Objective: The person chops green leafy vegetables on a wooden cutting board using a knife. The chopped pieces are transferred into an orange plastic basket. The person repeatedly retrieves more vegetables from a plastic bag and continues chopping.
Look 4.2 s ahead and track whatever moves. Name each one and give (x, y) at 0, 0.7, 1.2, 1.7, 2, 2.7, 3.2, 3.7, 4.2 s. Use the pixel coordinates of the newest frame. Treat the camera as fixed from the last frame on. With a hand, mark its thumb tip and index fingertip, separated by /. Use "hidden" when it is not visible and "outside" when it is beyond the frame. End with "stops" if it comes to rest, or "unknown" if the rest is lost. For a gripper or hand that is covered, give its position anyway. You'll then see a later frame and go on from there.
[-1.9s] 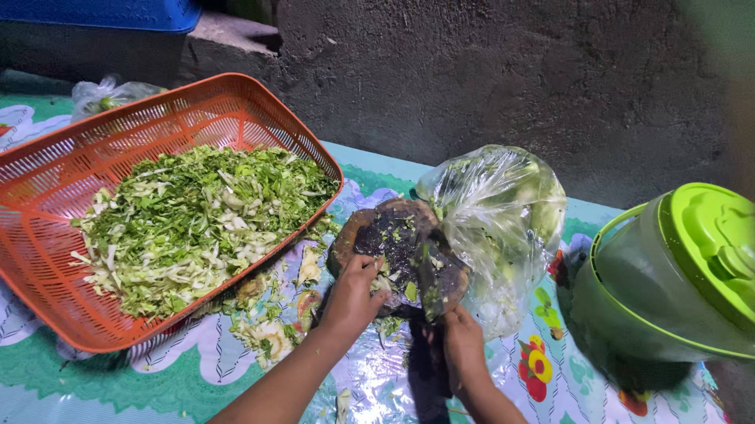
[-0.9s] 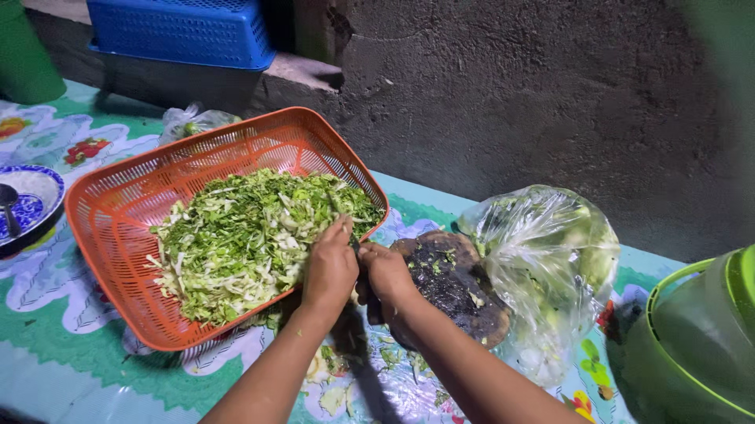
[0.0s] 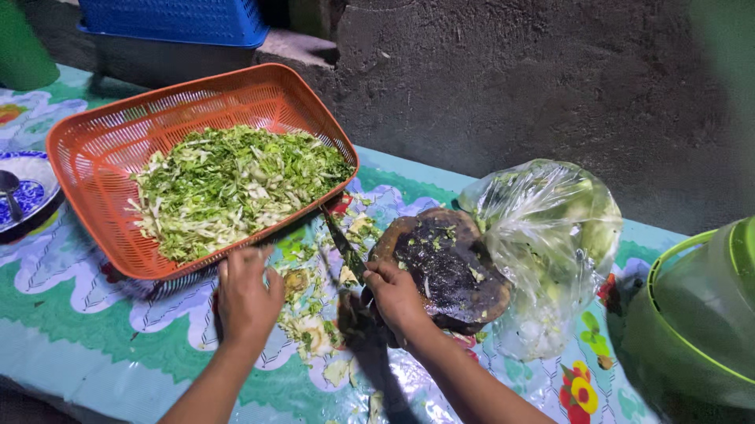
kitchen knife: (352, 259) (367, 273) (373, 276) (383, 287) (409, 268) (416, 243) (419, 244) (431, 247) (436, 257)
pile of vegetable scraps: (310, 324) (310, 324) (319, 322) (322, 316) (329, 310) (324, 317) (309, 315) (321, 316) (321, 316)
left hand: (275, 271)/(271, 249) (312, 251)/(304, 248) (302, 296)/(293, 277) (316, 279)/(315, 261) (333, 291)/(321, 267) (342, 247)/(345, 231) (367, 310)/(344, 270) (424, 355)/(383, 289) (390, 305)/(372, 286)
right hand: (366, 273)/(360, 270) (383, 293)/(378, 289) (390, 297)/(384, 294) (398, 305)/(391, 301) (417, 294)/(422, 276) (431, 285)/(424, 255) (439, 294)/(428, 257) (450, 280)/(447, 255) (451, 294)/(447, 268)

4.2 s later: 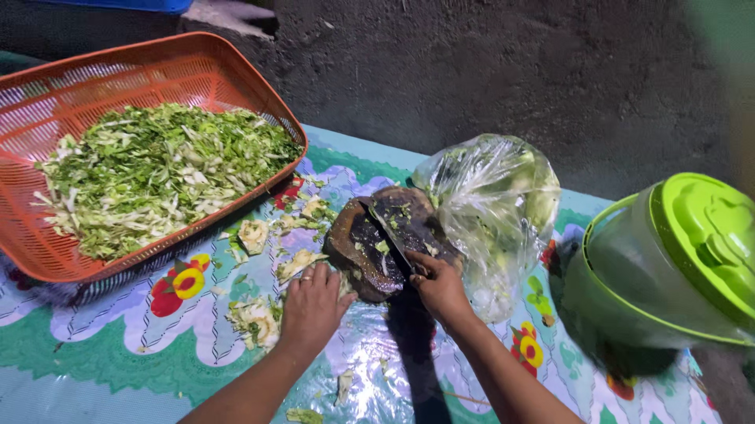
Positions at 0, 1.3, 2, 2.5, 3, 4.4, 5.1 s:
kitchen knife: (395, 244) (405, 215) (390, 154) stops
orange plastic basket: (127, 157) (127, 157) (148, 170) (178, 173) stops
clear plastic bag of vegetables: (490, 216) (490, 216) (490, 216) (512, 201) (484, 191) (486, 196) (475, 201)
pale green cabbage leaf piece: hidden hidden hidden hidden hidden (466, 215) (352, 238)
left hand: (351, 297)/(332, 278) (296, 212)/(305, 202) (284, 203)/(278, 206) (373, 227)/(362, 200) (466, 227)/(455, 204) (433, 227)/(427, 203) (347, 223)/(357, 233)
right hand: (412, 279)/(407, 252) (411, 269)/(410, 241) (455, 263)/(464, 244) (492, 245)/(482, 238) (486, 233)/(475, 212) (481, 230)/(470, 239) (365, 253)/(363, 265)

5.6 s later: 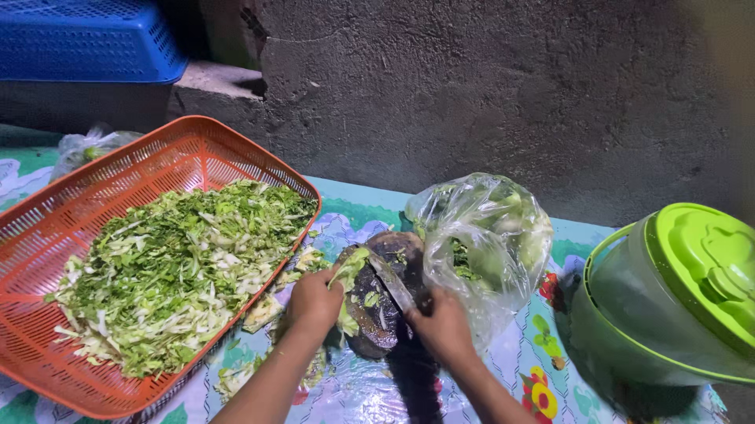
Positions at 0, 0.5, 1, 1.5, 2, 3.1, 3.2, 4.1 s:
pale green cabbage leaf piece: (347, 285) (356, 282) (346, 285) (358, 267) (368, 270) (386, 263) (384, 262) (389, 272)
left hand: (338, 283)/(335, 267) (347, 296)/(349, 282) (350, 295)/(341, 269) (360, 261)/(356, 265) (361, 257)/(355, 267) (380, 284)/(375, 283) (374, 296)/(372, 286) (377, 290)/(374, 280)
right hand: (410, 312)/(423, 303) (404, 328)/(419, 308) (406, 327)/(422, 309) (380, 301)/(392, 289) (385, 305)/(392, 284) (389, 278)/(380, 267) (386, 278)/(377, 272) (385, 279)/(392, 289)

